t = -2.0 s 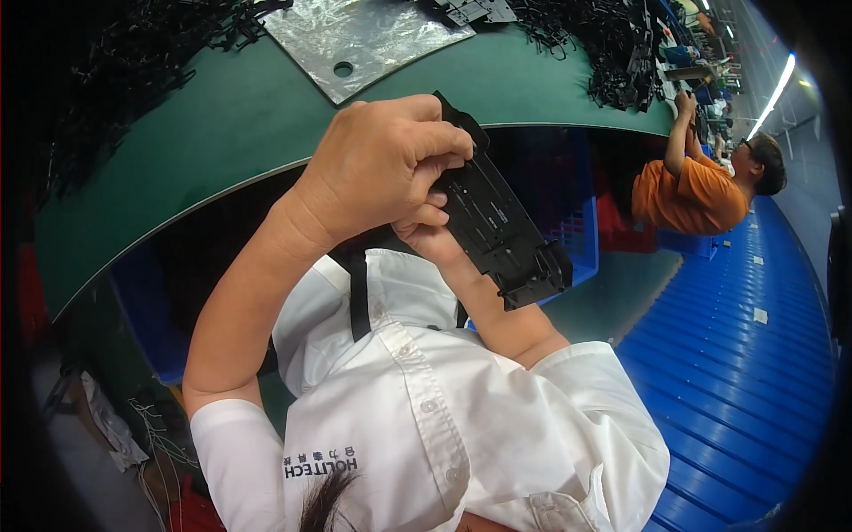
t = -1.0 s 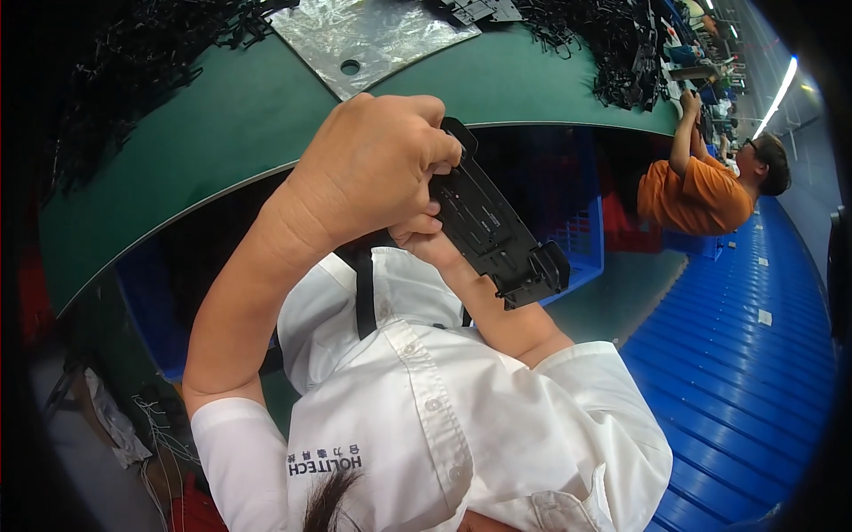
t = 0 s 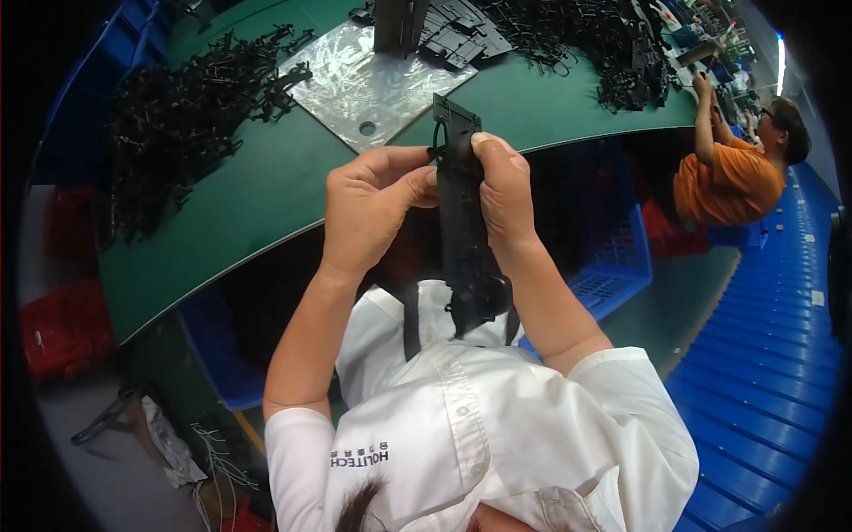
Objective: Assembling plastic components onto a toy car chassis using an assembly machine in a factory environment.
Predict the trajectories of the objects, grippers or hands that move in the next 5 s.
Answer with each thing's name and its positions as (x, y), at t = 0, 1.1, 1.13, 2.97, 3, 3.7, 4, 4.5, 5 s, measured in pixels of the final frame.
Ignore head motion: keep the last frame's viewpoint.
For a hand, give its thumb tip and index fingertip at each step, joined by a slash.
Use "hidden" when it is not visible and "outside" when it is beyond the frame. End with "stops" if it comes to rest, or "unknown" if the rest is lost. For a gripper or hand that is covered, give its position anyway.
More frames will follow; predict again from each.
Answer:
black plastic toy car chassis: (463, 219) (434, 236) (434, 238) (426, 250) (427, 250) (432, 252) (431, 251) (428, 243) (422, 232)
left hand: (435, 170)/(432, 154) (390, 168)/(408, 174) (391, 169)/(408, 174) (384, 189)/(407, 194) (384, 189)/(407, 194) (383, 193)/(410, 196) (383, 193)/(408, 187) (378, 182)/(405, 172) (365, 162)/(400, 163)
right hand: (478, 135)/(455, 140) (455, 155)/(434, 172) (454, 156)/(434, 173) (445, 188)/(431, 190) (445, 189)/(431, 190) (443, 188)/(429, 194) (445, 187)/(429, 185) (453, 179)/(432, 166) (463, 156)/(428, 150)

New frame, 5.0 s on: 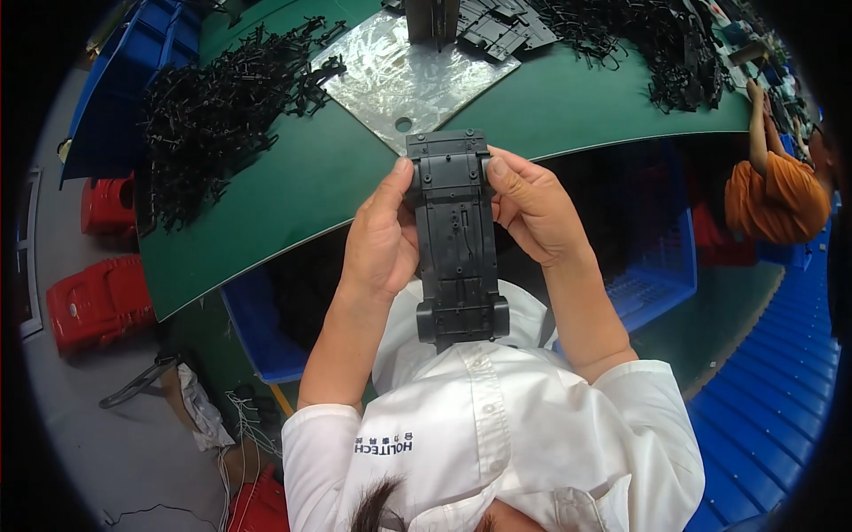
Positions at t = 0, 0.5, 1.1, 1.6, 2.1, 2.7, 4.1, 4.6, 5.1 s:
black plastic toy car chassis: (457, 235) (457, 218) (452, 187) (463, 152) (468, 134) (468, 133) (466, 128) stops
left hand: (400, 161)/(437, 162) (402, 142)/(441, 147) (399, 106)/(433, 112) (416, 74)/(445, 80) (420, 59)/(447, 67) (420, 58)/(446, 67) (418, 57)/(443, 64) stops
right hand: (501, 159)/(467, 150) (500, 141)/(469, 139) (491, 107)/(465, 109) (502, 77)/(482, 84) (501, 67)/(493, 66) (504, 61)/(487, 66) stops

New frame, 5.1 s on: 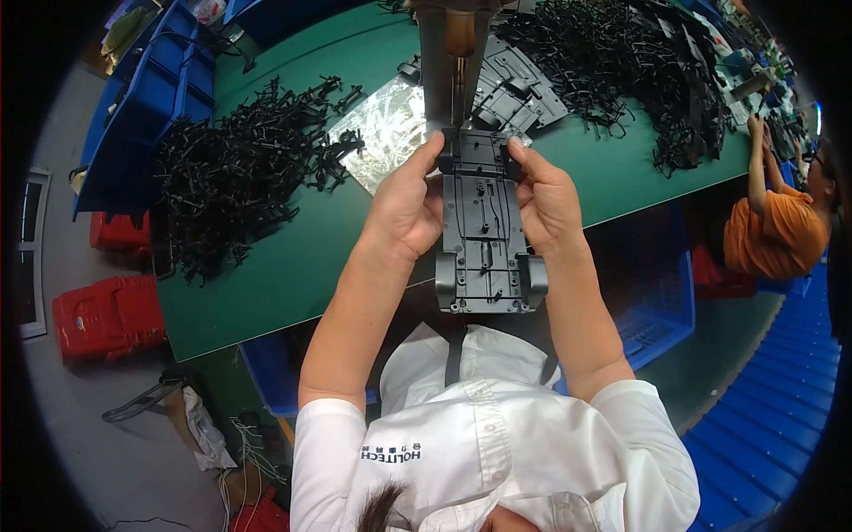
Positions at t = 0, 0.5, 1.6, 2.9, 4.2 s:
black plastic toy car chassis: (482, 210) (483, 208) (487, 206) (461, 233) (454, 225)
left hand: (436, 138)/(457, 144) (434, 131)/(458, 145) (440, 132)/(460, 142) (408, 163)/(437, 162) (396, 153)/(428, 155)

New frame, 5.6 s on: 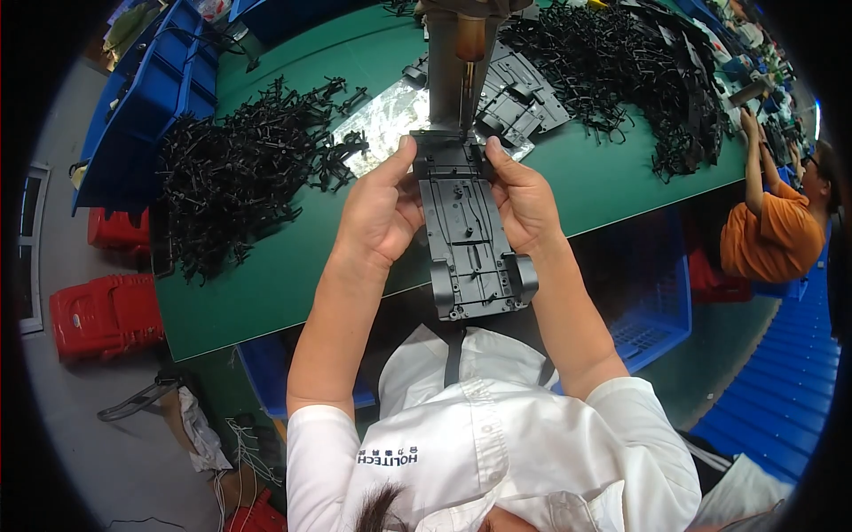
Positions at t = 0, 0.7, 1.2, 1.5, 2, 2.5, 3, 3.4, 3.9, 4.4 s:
black plastic toy car chassis: (462, 215) (463, 210) (464, 205) (466, 209) (469, 214) (469, 221) (440, 274) (430, 281) (451, 294) (437, 285)
left hand: (406, 139)/(431, 143) (412, 132)/(433, 140) (413, 128)/(435, 138) (415, 128)/(437, 139) (421, 132)/(443, 144) (423, 141)/(446, 152) (385, 212)/(416, 202) (372, 227)/(402, 208) (395, 237)/(426, 232) (376, 229)/(410, 222)
right hand: (494, 141)/(472, 144) (492, 142)/(473, 145) (492, 141)/(471, 142) (494, 143)/(470, 145) (499, 145)/(475, 147) (503, 153)/(482, 156) (477, 202)/(451, 199) (463, 217)/(438, 200) (479, 223)/(457, 215) (476, 214)/(447, 201)

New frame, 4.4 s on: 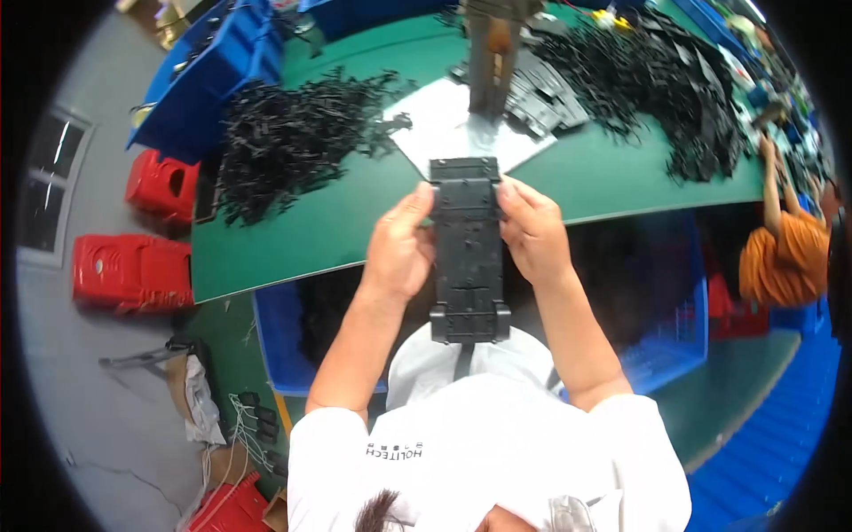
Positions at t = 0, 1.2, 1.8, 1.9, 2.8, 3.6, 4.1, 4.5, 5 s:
black plastic toy car chassis: (467, 246) (477, 252) (478, 256) (478, 256) (481, 262) (487, 198) (517, 213) (502, 234) (492, 234)
left hand: (422, 187)/(451, 188) (430, 195)/(461, 197) (429, 192)/(458, 199) (430, 193)/(458, 199) (433, 196)/(457, 198) (449, 239)/(436, 204) (449, 259)/(458, 232) (449, 242)/(471, 247) (459, 255)/(477, 256)
right hand: (507, 186)/(484, 177) (512, 196)/(494, 184) (515, 191)/(493, 190) (515, 192)/(493, 190) (512, 190)/(490, 188) (554, 213)/(524, 209) (559, 205)/(542, 208) (537, 216)/(524, 221) (525, 240)/(505, 236)

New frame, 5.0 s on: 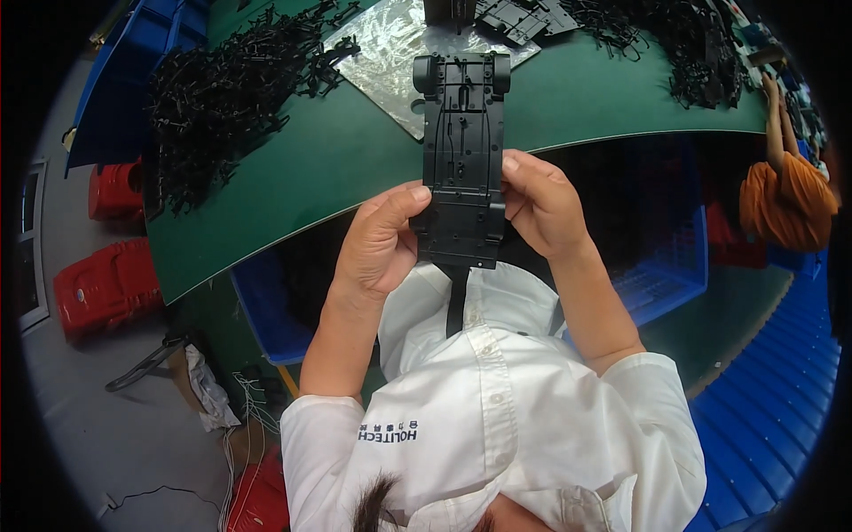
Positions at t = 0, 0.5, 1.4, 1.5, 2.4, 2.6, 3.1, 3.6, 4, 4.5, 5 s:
black plastic toy car chassis: (462, 157) (395, 183) (376, 203) (379, 201) (400, 176) (401, 173) (428, 158) (456, 157) (451, 166) (449, 167) (447, 161)
left hand: (424, 189)/(448, 186) (403, 206)/(435, 199) (387, 216)/(422, 210) (388, 214)/(423, 206) (411, 204)/(431, 189) (411, 202)/(430, 188) (416, 190)/(437, 188) (422, 187)/(435, 179) (422, 187)/(441, 192) stops
right hand: (506, 160)/(480, 158) (445, 224)/(441, 206) (440, 233)/(434, 222) (439, 231)/(435, 220) (448, 218)/(442, 204) (451, 217)/(442, 202) (459, 223)/(450, 200) (490, 203)/(471, 196) (501, 187)/(474, 196) (502, 186)/(470, 192) (498, 203)/(472, 188)

